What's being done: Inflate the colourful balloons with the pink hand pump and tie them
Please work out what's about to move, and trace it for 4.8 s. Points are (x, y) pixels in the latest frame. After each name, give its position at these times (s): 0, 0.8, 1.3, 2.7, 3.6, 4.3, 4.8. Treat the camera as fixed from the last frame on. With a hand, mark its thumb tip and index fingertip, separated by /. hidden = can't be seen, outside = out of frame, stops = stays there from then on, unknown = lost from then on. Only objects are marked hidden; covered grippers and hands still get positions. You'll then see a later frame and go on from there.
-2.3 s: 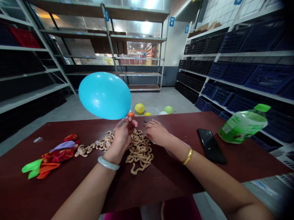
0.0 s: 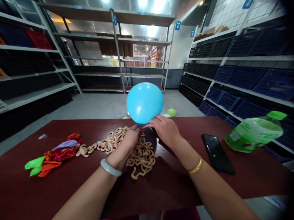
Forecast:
blue balloon: (145, 103) (144, 104) (148, 99) (139, 100) (140, 103) (142, 101) (139, 101)
left hand: (144, 125)/(142, 130) (150, 129)/(145, 133) (147, 130)/(142, 132) (145, 127)/(145, 131) (146, 126)/(147, 131) (144, 125)/(145, 130) (143, 126)/(145, 131)
right hand: (150, 124)/(151, 126) (145, 130)/(144, 133) (144, 129)/(144, 129) (146, 126)/(145, 127) (148, 124)/(148, 127) (148, 124)/(144, 126) (146, 124)/(145, 124)

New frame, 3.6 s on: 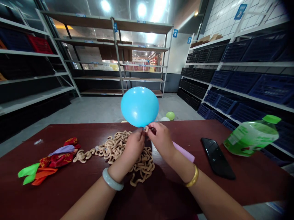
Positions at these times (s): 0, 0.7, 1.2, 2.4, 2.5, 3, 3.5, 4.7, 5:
blue balloon: (140, 107) (142, 105) (139, 106) (140, 102) (142, 102) (139, 103) (137, 98) stops

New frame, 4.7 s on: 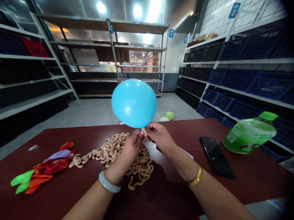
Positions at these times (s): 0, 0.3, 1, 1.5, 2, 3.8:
lilac balloon: (59, 155) (59, 155) (59, 155) (59, 155) (59, 155) (88, 140)
left hand: (145, 132)/(146, 138) (145, 131)/(145, 137) (150, 132)/(147, 141) (152, 133)/(150, 141) (143, 133)/(144, 138) (91, 119)/(95, 114)
right hand: (143, 130)/(145, 133) (142, 133)/(147, 133) (149, 124)/(152, 130) (151, 124)/(154, 126) (140, 131)/(144, 134) unknown

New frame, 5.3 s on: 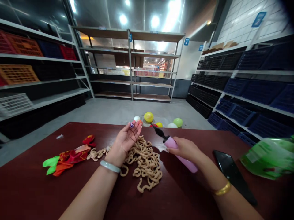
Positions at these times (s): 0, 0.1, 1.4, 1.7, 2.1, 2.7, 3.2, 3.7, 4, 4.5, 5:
pink hand pump: (177, 150) (174, 151) (170, 159) (171, 159) (173, 159) (171, 157) (170, 159) (170, 158) (170, 158) (170, 157) (172, 154)
lilac balloon: (132, 125) (132, 125) (136, 124) (137, 124) (138, 125) (136, 124) (130, 121) (130, 121) (125, 121) (133, 124) (138, 125)
left hand: (132, 124)/(134, 122) (132, 124)/(135, 122) (141, 124)/(142, 119) (143, 124)/(144, 120) (147, 126)/(148, 124) (143, 122)/(147, 123) (144, 123)/(140, 115) (139, 120)/(139, 116) (134, 119)/(135, 114) (145, 124)/(143, 120) (147, 126)/(150, 123)
right hand: (167, 151)/(172, 147) (164, 150)/(165, 146) (158, 156)/(157, 153) (158, 156)/(157, 153) (159, 155)/(158, 153) (157, 158)/(158, 152) (157, 160)/(157, 153) (157, 159)/(157, 153) (157, 160)/(157, 152) (157, 159)/(158, 152) (158, 155)/(159, 149)

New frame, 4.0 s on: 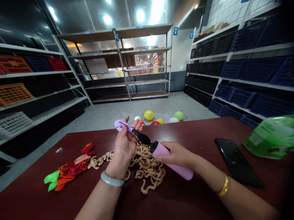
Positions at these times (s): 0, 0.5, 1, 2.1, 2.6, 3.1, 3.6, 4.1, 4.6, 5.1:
pink hand pump: (168, 157) (168, 156) (169, 153) (169, 155) (169, 155) (168, 156) (167, 157) (169, 155) (169, 153) (157, 145)
lilac balloon: (121, 125) (129, 126) (134, 127) (130, 124) (136, 126) (132, 126) (131, 125) (134, 128) (135, 128) (120, 128)
left hand: (128, 121)/(129, 116) (140, 125)/(138, 121) (142, 127)/(145, 123) (137, 126)/(136, 123) (137, 126)/(144, 124) (134, 126)/(137, 125) (128, 124)/(136, 123) (139, 126)/(143, 128) (143, 128)/(146, 127) (131, 125)/(131, 126)
right hand: (158, 160)/(158, 151) (158, 159)/(158, 151) (158, 155)/(159, 148) (158, 156)/(157, 150) (158, 156)/(157, 149) (158, 157)/(158, 151) (158, 159)/(156, 152) (158, 157)/(159, 152) (159, 156)/(160, 149) (157, 156)/(155, 139)

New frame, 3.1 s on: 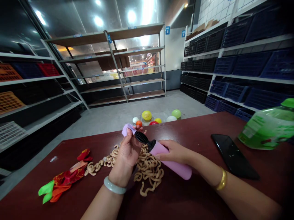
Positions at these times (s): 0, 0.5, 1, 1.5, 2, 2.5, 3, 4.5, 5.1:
pink hand pump: (165, 156) (165, 157) (166, 155) (166, 153) (154, 146) (151, 148) (156, 146) stops
lilac balloon: (128, 129) (127, 128) (130, 131) (131, 131) (115, 132) (96, 129) (100, 128) (111, 127) (108, 130)
left hand: (130, 128)/(132, 128) (123, 127)/(131, 125) (134, 129)/(139, 130) (139, 130)/(142, 128) (126, 128)/(126, 129) (109, 128)/(109, 130) (112, 128)/(112, 130) (113, 129)/(117, 121) (109, 129)/(115, 122)
right hand: (155, 158)/(155, 152) (155, 160)/(154, 153) (156, 158)/(156, 152) (157, 157)/(158, 150) (155, 157)/(152, 139) (155, 157)/(151, 139) (160, 153)/(154, 138) (156, 154)/(150, 140) (158, 153)/(152, 140)

